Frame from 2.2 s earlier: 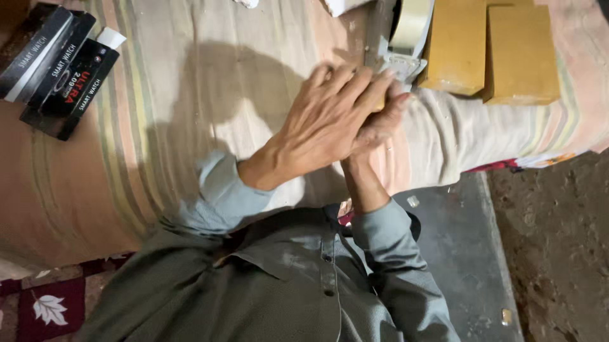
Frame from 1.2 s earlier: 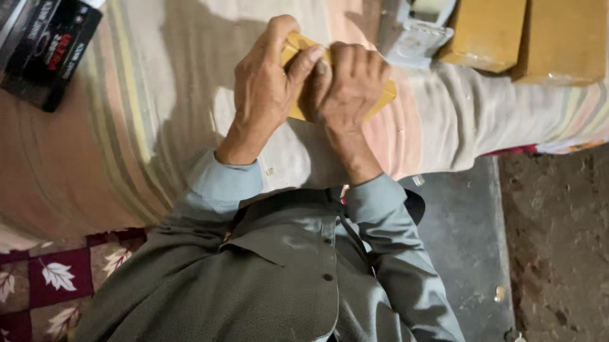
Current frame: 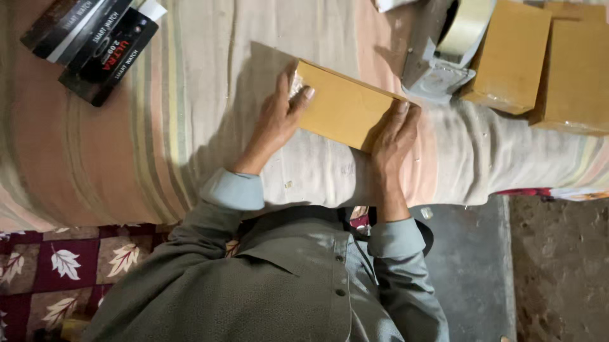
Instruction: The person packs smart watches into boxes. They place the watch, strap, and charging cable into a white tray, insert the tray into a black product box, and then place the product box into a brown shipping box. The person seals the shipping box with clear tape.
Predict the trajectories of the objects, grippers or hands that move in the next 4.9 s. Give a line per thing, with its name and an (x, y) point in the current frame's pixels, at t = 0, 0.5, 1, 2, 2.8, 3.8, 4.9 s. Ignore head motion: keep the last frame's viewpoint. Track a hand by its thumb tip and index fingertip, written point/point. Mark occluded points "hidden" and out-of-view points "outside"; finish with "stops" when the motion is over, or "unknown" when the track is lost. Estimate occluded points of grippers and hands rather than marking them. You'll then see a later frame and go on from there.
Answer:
brown taped shipping box: (347, 107) (310, 68) (286, 73) (299, 88) (297, 92) (301, 89) (474, 39)
left hand: (309, 86)/(293, 59) (294, 95)/(266, 66) (279, 115)/(279, 100) (283, 127)/(278, 103) (279, 130)/(272, 110) (278, 126)/(273, 110) (287, 148)/(292, 139)
right hand: (402, 103)/(396, 104) (353, 110)/(351, 103) (363, 111)/(358, 110) (352, 118)/(352, 112) (346, 122)/(347, 117) (353, 125)/(354, 115) (488, 84)/(504, 80)

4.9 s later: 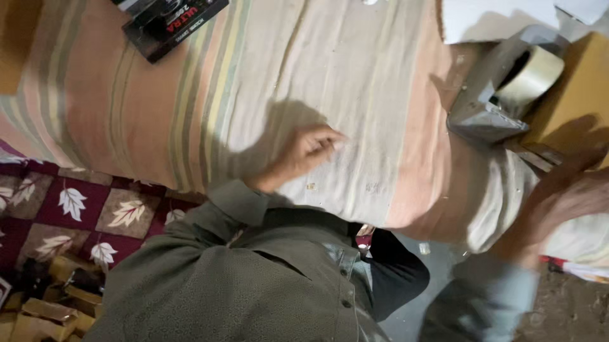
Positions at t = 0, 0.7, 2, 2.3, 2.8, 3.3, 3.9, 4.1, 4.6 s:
brown taped shipping box: (580, 95) (592, 122) stops
black smart watch product box: (177, 23) (141, 26) (417, 94) (416, 92) (418, 94) (397, 80) (393, 78) (411, 77) (410, 117)
white plastic tray: hidden hidden hidden hidden hidden (396, 105) (392, 111) (381, 137) (409, 167)
left hand: (331, 145)/(339, 137) (227, 30)/outside (411, 94)/(407, 77) (411, 97)/(406, 77) (412, 99)/(406, 78) (399, 86)/(389, 54) (396, 77)/(390, 51) (380, 84)/(398, 51) (363, 148)/(413, 81)
right hand: (565, 142)/(583, 142) (408, 164)/(413, 159) (409, 113)/(400, 120) (411, 112)/(402, 120) (410, 115)/(398, 123) (406, 108)/(399, 120) (395, 115)/(397, 102) (420, 113)/(414, 100) (422, 130)/(414, 113)

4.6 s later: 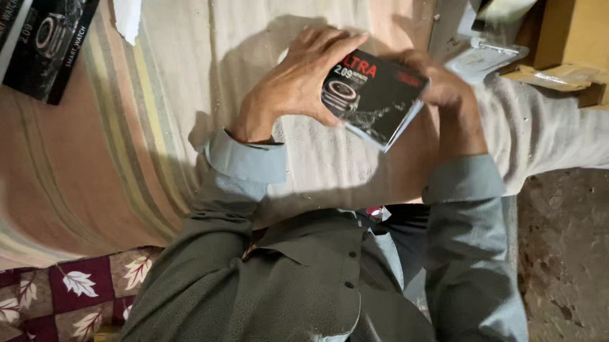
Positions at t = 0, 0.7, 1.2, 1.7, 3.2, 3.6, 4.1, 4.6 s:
black smart watch product box: (364, 90) (325, 18) (317, 12) (308, 2) outside (251, 24) (266, 32) (290, 45)
white plastic tray: (383, 135) (354, 59) (350, 49) (355, 52) (320, 72) stops
smart watch body: hidden hidden hidden hidden outside (322, 3) outside (399, 95)
long black watch strap: hidden (365, 47) (352, 32) hidden (364, 67) stops
left hand: (331, 126)/(359, 36) (320, 58)/outside (315, 48)/outside (319, 16)/outside (235, 30)/outside (236, 82)/(224, 0) (247, 82)/(235, 5) (263, 91)/(263, 16)
right hand: (387, 85)/(373, 69) (409, 49)/(404, 35) (359, 56)/(370, 24) (378, 65)/(421, 5) (378, 83)/(375, 73) (330, 9)/outside outside (451, 87)/(404, 82)

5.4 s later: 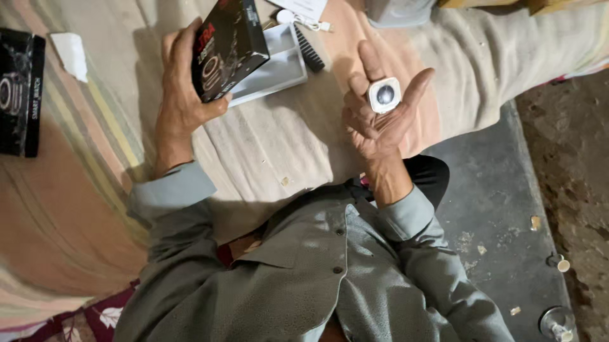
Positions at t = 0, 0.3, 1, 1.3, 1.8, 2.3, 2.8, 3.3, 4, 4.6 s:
black smart watch product box: (228, 48) (230, 45) (226, 44) (227, 43) (229, 43) (215, 46) (205, 43) (210, 51) (211, 45) (206, 38)
white plastic tray: (266, 66) (266, 66) (266, 66) (266, 66) (266, 66) (255, 68) (247, 68) (244, 73) (242, 73) (221, 82)
smart watch body: (384, 95) (393, 99) (364, 81) (352, 68) (340, 71) (321, 76) (270, 71) (288, 77) (288, 74) hidden
left hand: (227, 95)/(193, 27) (227, 95)/(199, 31) (226, 94)/(190, 28) (225, 95)/(189, 30) (225, 95)/(191, 30) (218, 94)/(182, 28) (211, 93)/(178, 25) (212, 96)/(182, 32) (216, 93)/(182, 26) (215, 95)/(191, 25)
right hand: (435, 72)/(366, 52) (438, 71)/(367, 68) (345, 86)/(374, 53) (345, 78)/(344, 50) (338, 74)/(392, 30) (326, 94)/(321, 56) (276, 81)/(276, 72) (300, 81)/(296, 63) (305, 71)/(305, 40) (236, 77)/(225, 69)

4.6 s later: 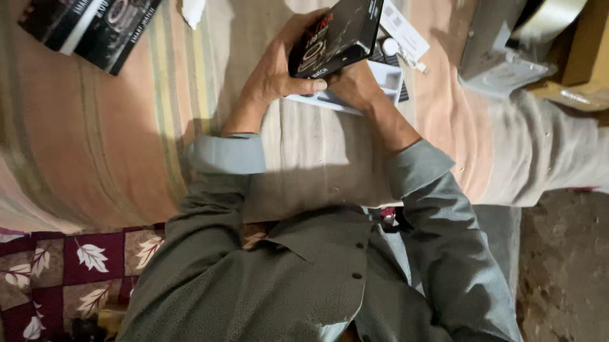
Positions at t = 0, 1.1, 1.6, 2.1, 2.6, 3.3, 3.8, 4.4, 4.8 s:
black smart watch product box: (335, 36) (300, 37) (310, 47) (319, 49) (317, 52) (315, 53) (317, 62) (314, 64) (316, 67)
white plastic tray: (350, 85) (334, 91) stops
long black watch strap: (402, 85) (412, 75) (426, 93) (393, 99) (359, 83) (342, 81) (349, 90) stops
short black strap with buckle: (381, 55) (381, 55) (381, 55) (381, 55) (381, 55) (381, 55) (381, 55) (415, 77) (412, 80)
left hand: (320, 90)/(323, 18) (280, 80)/(285, 4) (292, 88)/(295, 18) (296, 89)/(306, 27) (295, 92)/(304, 26) (294, 89)/(302, 35) (293, 99)/(302, 44) stops
right hand: (323, 76)/(315, 64) (412, 92)/(425, 82) (449, 120)/(454, 107) (411, 122)/(422, 107) (361, 90)/(363, 71) (357, 86)/(358, 73) (399, 88)/(411, 85) (416, 94)/(420, 92) (423, 91)/(426, 89)

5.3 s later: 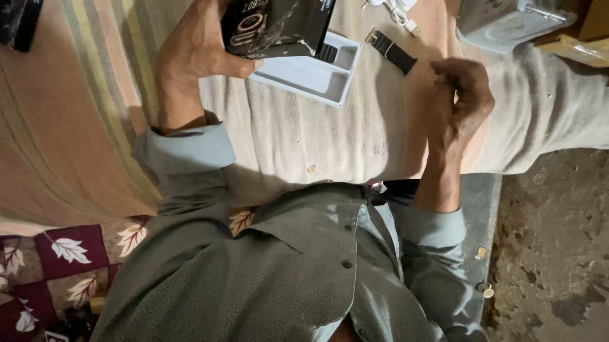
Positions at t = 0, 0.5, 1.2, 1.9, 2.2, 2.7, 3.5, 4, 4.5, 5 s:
black smart watch product box: (277, 27) (284, 19) (290, 10) (281, 10) (277, 12) (275, 12) (286, 11) (285, 5) (289, 6) outside
white plastic tray: (304, 66) (304, 66) (304, 66) (304, 66) (304, 66) (304, 66) (304, 66) (304, 66) (310, 63) (336, 28)
short black strap with buckle: (391, 51) (404, 59) (351, 24) (329, 39) (319, 46) (319, 46) (319, 46) (319, 46) hidden hidden
white charging cable: (396, 11) (396, 11) (396, 11) (396, 11) (396, 11) (409, 19) (298, 72) (298, 72) (298, 72) (337, 43)
white paper leaflet: (405, 3) (405, 3) (405, 3) (405, 3) (405, 3) (405, 3) (405, 3) outside (345, 40) (361, 6)
left hand: (257, 72)/outside (258, 71)/outside (263, 63)/outside (259, 64)/outside (260, 62)/outside (255, 58)/outside (266, 59)/outside (264, 55)/outside (268, 59)/outside (309, 39)/outside
right hand: (443, 82)/(438, 69) (410, 30)/(397, 23) (345, 29)/(342, 16) (304, 39)/(311, 14) (407, 29)/(414, 16) (416, 47)/(419, 42) (376, 39)/(375, 24) outside (344, 49)/(358, 24) (408, 46)/(390, 46)

